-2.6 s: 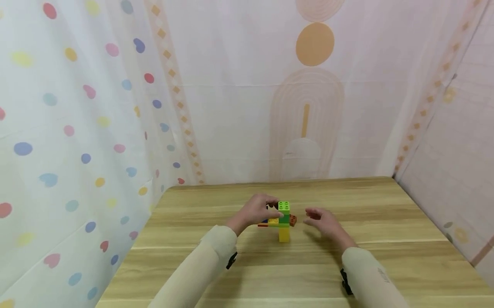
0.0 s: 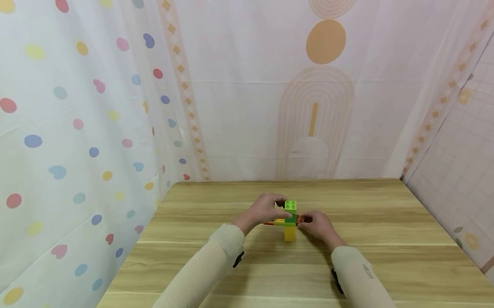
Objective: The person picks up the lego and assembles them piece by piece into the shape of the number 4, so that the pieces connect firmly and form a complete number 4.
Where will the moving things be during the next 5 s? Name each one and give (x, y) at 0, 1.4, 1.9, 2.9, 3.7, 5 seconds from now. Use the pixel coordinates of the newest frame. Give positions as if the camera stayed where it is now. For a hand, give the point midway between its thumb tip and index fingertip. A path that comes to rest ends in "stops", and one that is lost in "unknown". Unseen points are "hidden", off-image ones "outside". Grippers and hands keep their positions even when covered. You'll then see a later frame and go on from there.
left hand: (280, 211) (280, 212) (279, 213) (280, 210) (280, 209) (269, 211)

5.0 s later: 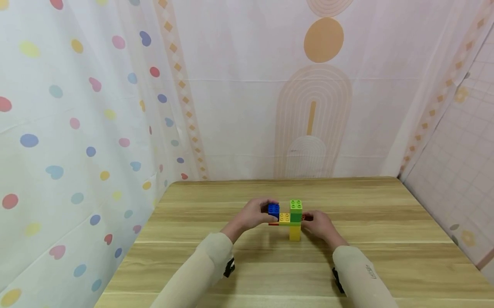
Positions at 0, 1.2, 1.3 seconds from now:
brown lego brick: (305, 217) (286, 187) (283, 189)
right hand: (288, 219) (274, 189) (271, 191)

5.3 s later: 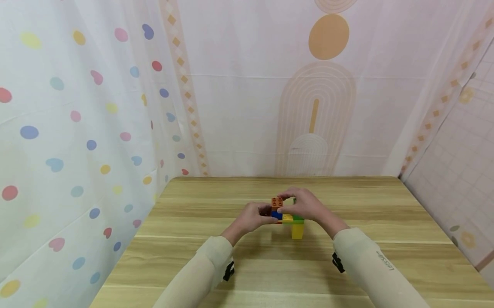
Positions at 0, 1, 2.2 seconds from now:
left hand: (267, 214) (266, 214) (257, 206)
right hand: (265, 203) (293, 203) (285, 209)

